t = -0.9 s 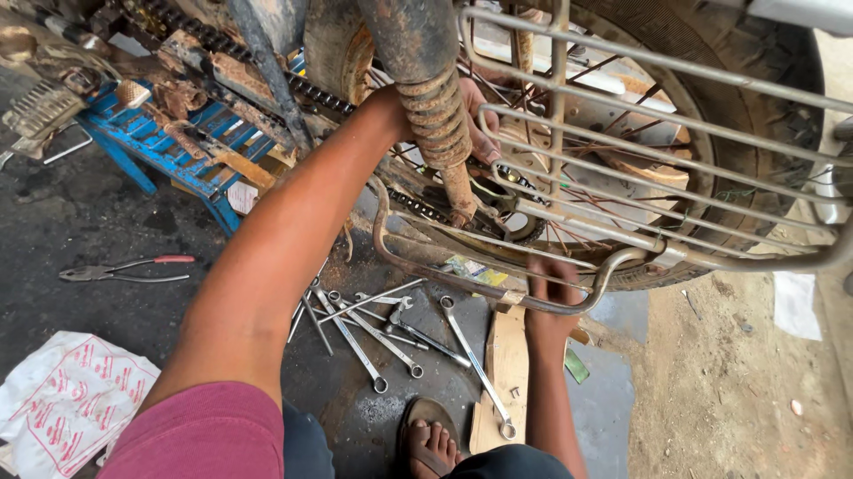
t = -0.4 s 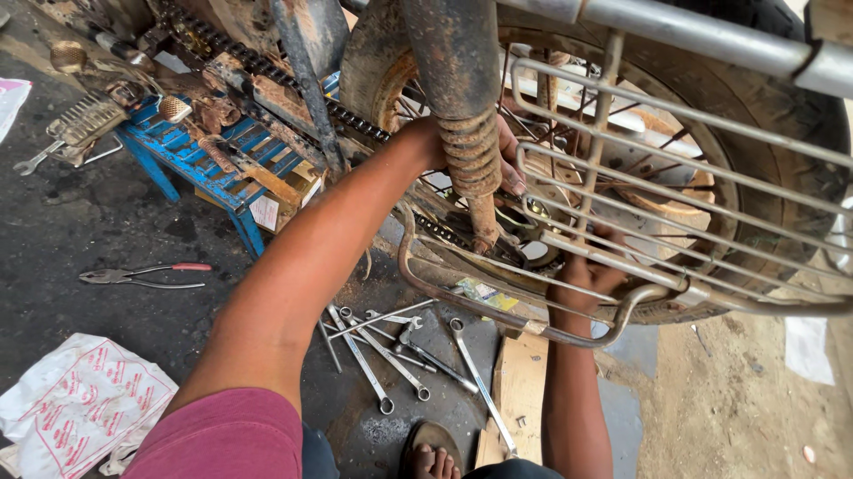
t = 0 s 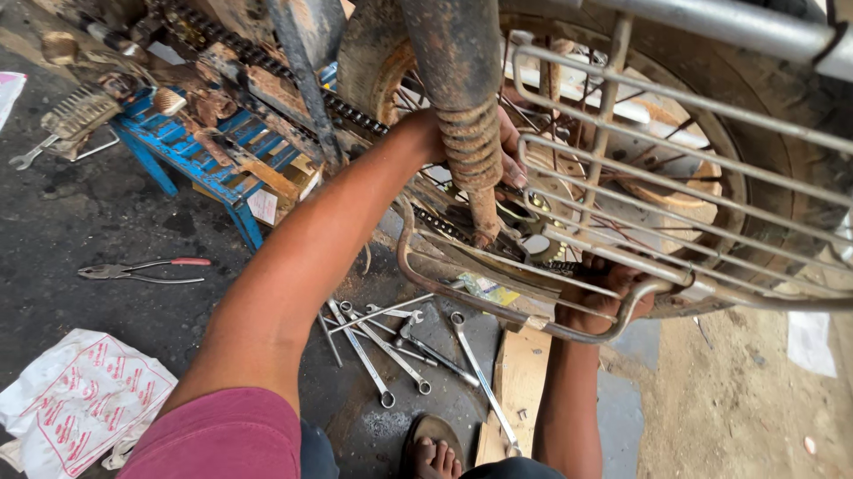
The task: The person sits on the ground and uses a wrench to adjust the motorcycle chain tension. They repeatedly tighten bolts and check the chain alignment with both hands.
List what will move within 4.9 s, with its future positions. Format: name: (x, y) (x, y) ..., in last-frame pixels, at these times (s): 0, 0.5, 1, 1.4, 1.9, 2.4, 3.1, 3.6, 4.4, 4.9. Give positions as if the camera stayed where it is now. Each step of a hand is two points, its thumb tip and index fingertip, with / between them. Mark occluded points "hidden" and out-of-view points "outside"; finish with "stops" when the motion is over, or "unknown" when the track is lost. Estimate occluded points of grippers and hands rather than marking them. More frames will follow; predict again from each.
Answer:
left hand: (519, 182)/(518, 175) (517, 184)/(513, 178) (519, 184)/(514, 177) (519, 182)/(515, 176) (521, 183)/(518, 173) (518, 177)/(519, 172) (514, 152)/(512, 149) (510, 154)/(509, 153) (510, 156)/(510, 157) (513, 149)/(513, 152)
right hand: (635, 259)/(628, 259) (630, 281)/(620, 285) (586, 253)/(600, 234) (570, 220)/(587, 205) (606, 233)/(615, 216) (570, 222)/(582, 203) (530, 225)/(569, 182) (512, 312)/(517, 307) (496, 254)/(491, 252) (499, 247)/(485, 242)

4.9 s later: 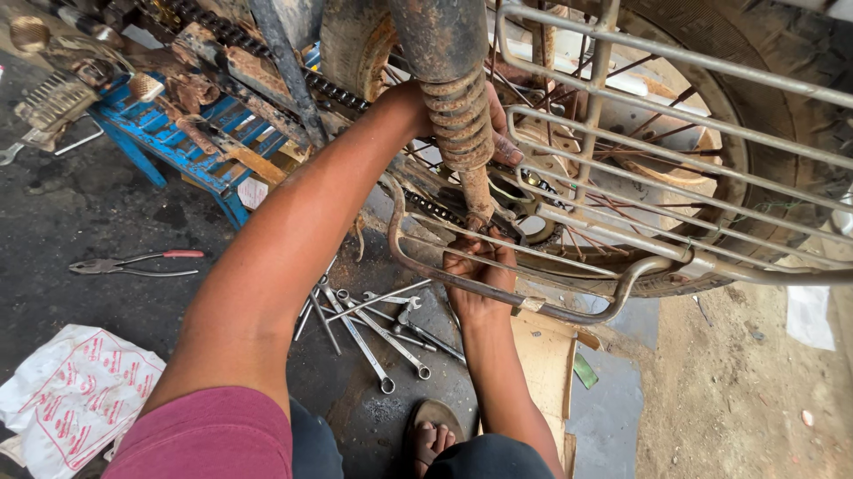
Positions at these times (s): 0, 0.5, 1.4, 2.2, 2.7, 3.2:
motorcycle drive chain: (435, 210) (435, 209) hidden (447, 236) stops
right hand: (496, 230)/(481, 225) (498, 228)/(488, 228) (427, 364)/(431, 353) (436, 352)/(436, 339) (435, 350)/(436, 338) (438, 353)/(447, 339)

